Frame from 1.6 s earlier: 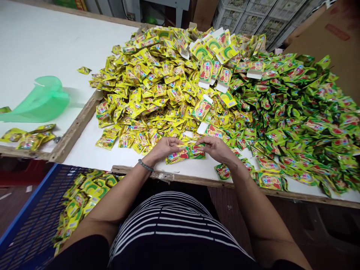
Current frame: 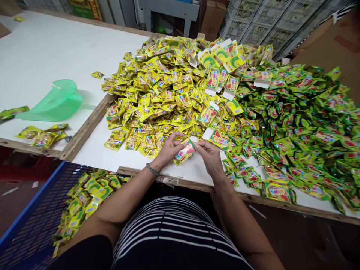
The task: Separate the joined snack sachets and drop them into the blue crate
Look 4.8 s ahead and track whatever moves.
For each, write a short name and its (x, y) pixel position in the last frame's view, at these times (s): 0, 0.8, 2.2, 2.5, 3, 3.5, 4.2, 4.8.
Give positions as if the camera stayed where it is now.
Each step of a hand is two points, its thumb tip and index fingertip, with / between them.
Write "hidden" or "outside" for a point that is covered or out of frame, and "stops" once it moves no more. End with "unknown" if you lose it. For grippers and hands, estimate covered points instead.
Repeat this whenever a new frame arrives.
small yellow-green snack carton: (218, 140) (218, 140) (187, 143) (185, 153) (185, 159) (185, 159) (181, 158) (181, 158)
green snack sachet: hidden hidden hidden (209, 148) (209, 148) (204, 148) (197, 148) hidden
left hand: (190, 143)/(184, 137) (191, 144)/(191, 142) (194, 143)/(184, 141) (192, 151)/(184, 146) (192, 157)/(186, 152) (192, 154)/(189, 151) (190, 152)/(185, 148) (191, 153)/(186, 150)
right hand: (193, 146)/(191, 144) (195, 146)/(192, 142) (194, 153)/(196, 147) (206, 150)/(208, 141) (212, 142)/(214, 146) unknown

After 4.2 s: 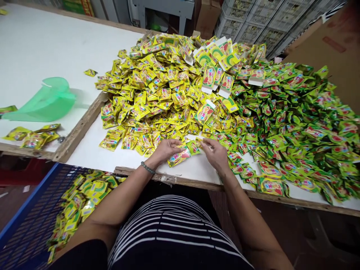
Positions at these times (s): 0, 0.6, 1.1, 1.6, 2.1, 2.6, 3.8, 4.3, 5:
small yellow-green snack carton: (179, 157) (179, 157) (179, 158) (180, 157) (179, 156) (180, 144) (179, 152) hidden hidden
small yellow-green snack carton: (205, 113) (205, 113) (205, 113) (205, 113) (205, 113) (205, 113) (205, 113) (205, 113) (182, 142)
left hand: (187, 151)/(183, 147) (188, 152)/(184, 148) (188, 151)/(185, 147) (190, 153)/(188, 146) (188, 151)/(186, 143) (184, 140)/(179, 132) (185, 142)/(180, 138) unknown
right hand: (200, 145)/(200, 144) (204, 142)/(200, 140) (200, 145)/(195, 146) (194, 145)/(195, 135) (190, 146)/(190, 137) (189, 144)/(190, 140) (189, 145)/(185, 144) (193, 127)/(197, 120) (198, 142)/(196, 138)

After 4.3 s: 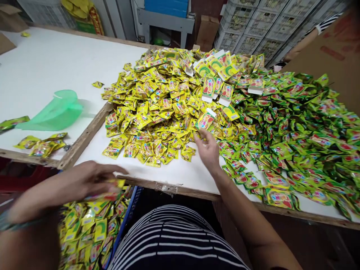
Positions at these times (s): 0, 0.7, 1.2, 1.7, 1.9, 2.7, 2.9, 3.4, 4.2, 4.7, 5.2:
small yellow-green snack carton: (205, 121) (184, 149) (183, 159) (182, 160) (183, 161) (179, 148) (179, 148) (182, 158) (182, 158) (183, 162) (183, 160)
green snack sachet: hidden hidden (205, 156) (196, 151) (197, 153) hidden hidden hidden hidden hidden hidden
yellow snack sachet: hidden hidden hidden hidden hidden hidden hidden (204, 157) (205, 163) (197, 154) hidden
right hand: (195, 135)/(198, 128) (199, 149)/(198, 145) (204, 156)/(206, 152) (202, 149)/(209, 151) (198, 152)/(204, 152) (195, 139)/(193, 140) (191, 154)/(188, 149) (209, 153)/(208, 153) (203, 160)/(205, 159) (197, 153)/(198, 149) (194, 152)/(192, 151)

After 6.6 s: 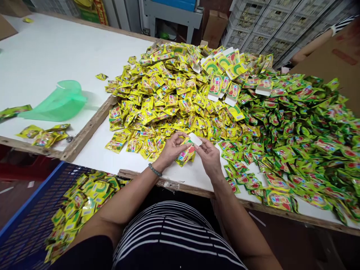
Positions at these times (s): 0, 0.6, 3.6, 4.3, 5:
small yellow-green snack carton: hidden hidden hidden (212, 148) (188, 156)
small yellow-green snack carton: hidden hidden (220, 80) (211, 133) (211, 133)
bunch of open yellow cartons: (223, 64) (223, 64) (210, 58) (215, 67) hidden
left hand: (194, 145)/(187, 138) (195, 149)/(191, 141) (207, 67)/(201, 60) (196, 74)/(193, 82) (195, 173)/(189, 152)
right hand: (194, 146)/(195, 138) (196, 148)/(195, 146) (214, 66)/(215, 66) (237, 138)/(245, 135) (224, 159)/(226, 157)

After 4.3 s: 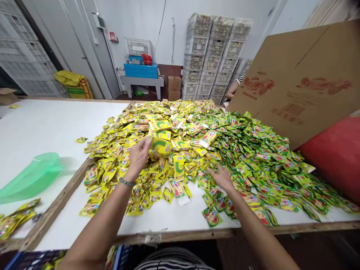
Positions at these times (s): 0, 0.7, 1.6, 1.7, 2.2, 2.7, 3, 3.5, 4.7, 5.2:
small yellow-green snack carton: (180, 191) (167, 202) (153, 216) (146, 217) (135, 211) (148, 214) (149, 220) (154, 219) (153, 218) (154, 211)
green snack sachet: hidden (203, 198) (165, 202) (159, 200) hidden hidden hidden hidden hidden hidden
yellow snack sachet: hidden hidden hidden hidden hidden (175, 195) (168, 200) (165, 203) hidden hidden
left hand: (153, 140)/(155, 141) (179, 218)/(169, 196) (158, 209)/(159, 207) (152, 206)/(152, 206) (140, 202)/(139, 200) (152, 207)/(153, 201) (156, 212)/(158, 206) (162, 211)/(163, 205) (160, 208)/(160, 200) (160, 206)/(158, 196)
right hand: (208, 169)/(215, 164) (200, 194)/(205, 191) (161, 203)/(165, 198) (159, 191)/(163, 189) (158, 190)/(155, 190) (174, 195)/(172, 192) (165, 201)/(168, 195) (163, 204)/(163, 202) (160, 202)/(163, 190) (163, 204)/(165, 206)

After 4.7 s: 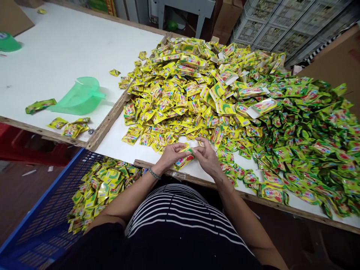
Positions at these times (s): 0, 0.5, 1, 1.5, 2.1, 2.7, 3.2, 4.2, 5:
small yellow-green snack carton: (183, 159) (185, 155) (183, 159) (185, 161) (127, 173) hidden hidden hidden hidden
small yellow-green snack carton: hidden (207, 145) (207, 145) (207, 145) (207, 145) (198, 156) (193, 156) (171, 156) (184, 160)
small yellow-green snack carton: (217, 136) (217, 136) (217, 136) (217, 136) (219, 134) (206, 146) stops
left hand: (192, 154)/(188, 148) (192, 152)/(189, 144) (189, 152)/(182, 144) (190, 153)/(188, 146) (141, 171)/(143, 161) (192, 157)/(194, 156) (195, 156)/(190, 154) (173, 154)/(170, 151) (186, 157)/(187, 152)
right hand: (191, 149)/(194, 140) (192, 151)/(192, 154) (190, 152)/(188, 151) (195, 156)/(192, 154) (207, 140)/(221, 131) (216, 151)/(212, 149) (218, 147)/(222, 145) (185, 150)/(183, 145) unknown

